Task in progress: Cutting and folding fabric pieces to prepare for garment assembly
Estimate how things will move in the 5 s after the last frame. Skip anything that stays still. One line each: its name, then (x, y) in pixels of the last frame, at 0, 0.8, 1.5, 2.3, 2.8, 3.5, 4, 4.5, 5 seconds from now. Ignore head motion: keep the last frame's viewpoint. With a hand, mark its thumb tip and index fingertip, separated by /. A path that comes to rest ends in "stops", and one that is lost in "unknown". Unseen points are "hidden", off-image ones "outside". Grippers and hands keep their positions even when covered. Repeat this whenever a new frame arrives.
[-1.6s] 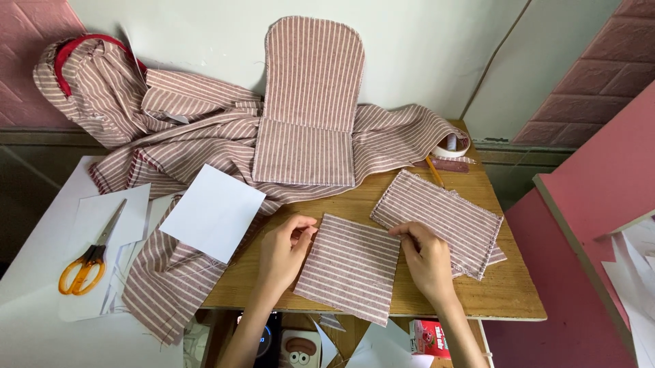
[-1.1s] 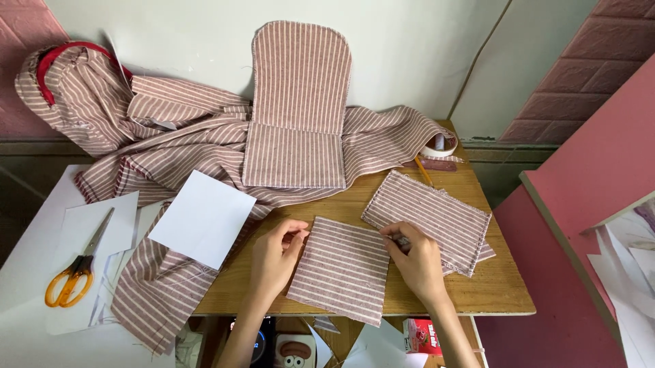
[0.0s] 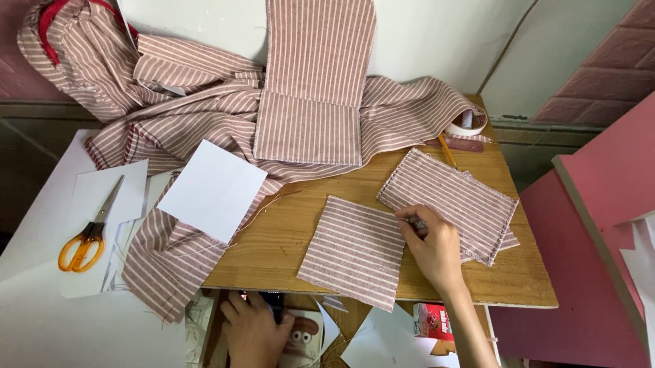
square striped fabric piece: (354, 251) (354, 251) (354, 251) (354, 251) (354, 246) (363, 229) (372, 200) (377, 205) (376, 205)
left hand: (288, 316)/(250, 301) (291, 317)/(253, 292) (292, 318)/(255, 292) (354, 298)/(351, 273) (355, 210)/(362, 194) (359, 201)/(338, 206) (355, 189)/(342, 198) (344, 187)/(331, 208) (336, 185)/(338, 193)
right hand: (401, 222)/(398, 216) (401, 222)/(397, 215) (401, 221)/(398, 215) (401, 223)/(399, 217) (398, 208)/(395, 200) (355, 197)/(351, 177) (412, 174)/(415, 169) (432, 191)/(438, 187) (430, 190)/(436, 186)

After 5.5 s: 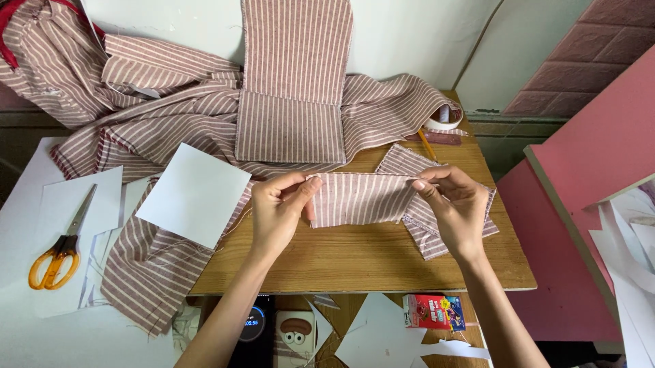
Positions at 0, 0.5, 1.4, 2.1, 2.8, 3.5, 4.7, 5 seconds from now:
square striped fabric piece: (361, 199) (363, 209) (370, 223) (340, 241) stops
needle with pale thread: (242, 217) (242, 217) (242, 217) (242, 217) (257, 195) (308, 184) hidden hidden
left hand: (320, 183)/(325, 180) (314, 186)/(317, 196) (309, 197)/(314, 207) (307, 199)/(303, 188) (262, 204)/(262, 200) (319, 202)/(320, 202) (156, 138)/(168, 140) (241, 148)/(250, 162)
right hand: (412, 181)/(418, 177) (422, 179)/(422, 182) (435, 189)/(432, 194) (367, 211)/(373, 194) (343, 233)/(349, 202) (312, 239)/(303, 241) (242, 337)/(213, 328) (231, 336)/(209, 331)

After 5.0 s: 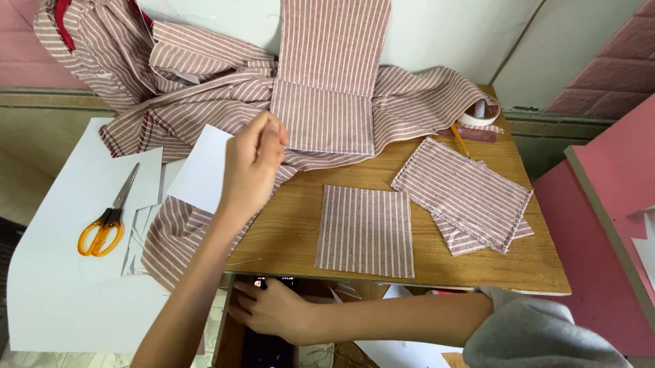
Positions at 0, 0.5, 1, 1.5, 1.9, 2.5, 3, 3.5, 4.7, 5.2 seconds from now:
square striped fabric piece: (365, 231) (365, 231) (365, 231) (365, 231) (365, 231) (365, 231) (365, 231) (369, 233) (357, 230) (353, 227)
left hand: (277, 132)/(284, 146) (300, 147)/(306, 166) (311, 150)/(316, 168) (321, 153)/(328, 171) (331, 161)/(327, 179) (339, 172)/(327, 181) (333, 199)/(329, 182) (331, 204)/(329, 184) (304, 211)/(297, 196) (300, 205)/(293, 198)
right hand: (253, 315)/(233, 309) (272, 306)/(260, 314) (270, 306)/(267, 319) (265, 316)/(260, 318) (265, 322)/(257, 318) (261, 310)/(253, 312) (290, 334)/(294, 329) (342, 207)/(342, 183) (366, 188)/(369, 181) (379, 40)/(396, 26)

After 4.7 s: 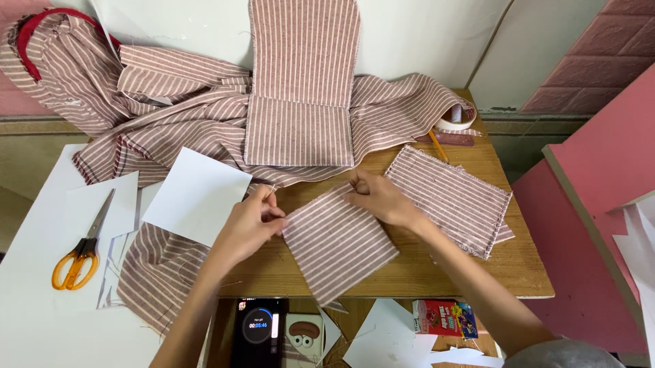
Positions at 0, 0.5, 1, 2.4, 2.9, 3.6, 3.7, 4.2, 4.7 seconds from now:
square striped fabric piece: (338, 242) (334, 239) (334, 239) (339, 257) (339, 256) (336, 261) stops
striped fabric panel with rounded top: (304, 48) (304, 41) (313, 30) (300, 65) stops
left hand: (283, 226)/(276, 211) (279, 220)/(272, 214) (279, 218)/(269, 214) (192, 199)/(173, 195) (315, 216)/(299, 199) (297, 218)/(276, 211) (296, 215)/(275, 211) (295, 219)/(268, 226) (268, 208)/(278, 215)
right hand: (346, 198)/(348, 190) (350, 50)/(367, 35) (366, 12)/(362, 18) (353, 245)/(352, 218) (351, 243)/(342, 223) (302, 217)/(299, 212) (302, 216)/(299, 212) (302, 217)/(301, 211) (304, 217)/(305, 211)

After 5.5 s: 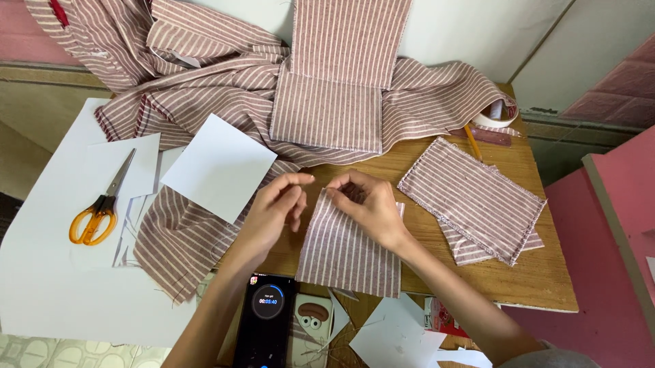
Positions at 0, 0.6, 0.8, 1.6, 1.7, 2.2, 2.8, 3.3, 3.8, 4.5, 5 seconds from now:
square striped fabric piece: (351, 245) (351, 245) (351, 246) (349, 241) (350, 239) (358, 231) (360, 189) (373, 222) (374, 231) (360, 238) (358, 237)
left hand: (301, 194)/(313, 183) (321, 198)/(326, 197) (320, 196)/(325, 196) (319, 199)/(322, 195) (316, 195)/(320, 192) (283, 188)/(281, 171) (317, 198)/(320, 197) (376, 272)/(378, 265) (408, 279)/(399, 264) (335, 197)/(332, 192) (330, 191)/(331, 185)
right hand: (329, 200)/(329, 194) (328, 200)/(329, 193) (330, 198)/(327, 197) (333, 205)/(331, 192) (336, 208)/(334, 198) (352, 196)/(353, 188) (381, 160)/(380, 159) (427, 215)/(404, 208) (383, 203)/(378, 191) (345, 199)/(339, 189) (335, 189)/(333, 181)

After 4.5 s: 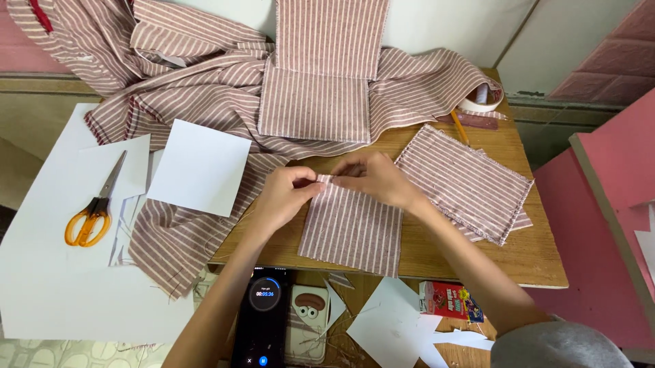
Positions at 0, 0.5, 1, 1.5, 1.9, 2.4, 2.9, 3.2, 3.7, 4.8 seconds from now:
left hand: (326, 188)/(323, 183) (321, 181)/(322, 176) (317, 179)/(322, 175) (315, 185)/(321, 178) (316, 177)/(322, 172) (313, 182)/(319, 175) (312, 176)/(316, 176) (309, 176)/(313, 179) (315, 178)/(322, 174) (277, 181)/(280, 177)
right hand: (336, 189)/(329, 179) (325, 179)/(322, 171) (326, 181)/(322, 174) (320, 186)/(319, 174) (320, 182)/(317, 168) (320, 179)/(319, 169) (323, 182)/(317, 176) (328, 181)/(321, 179) (320, 174)/(314, 167) (333, 192)/(328, 188)

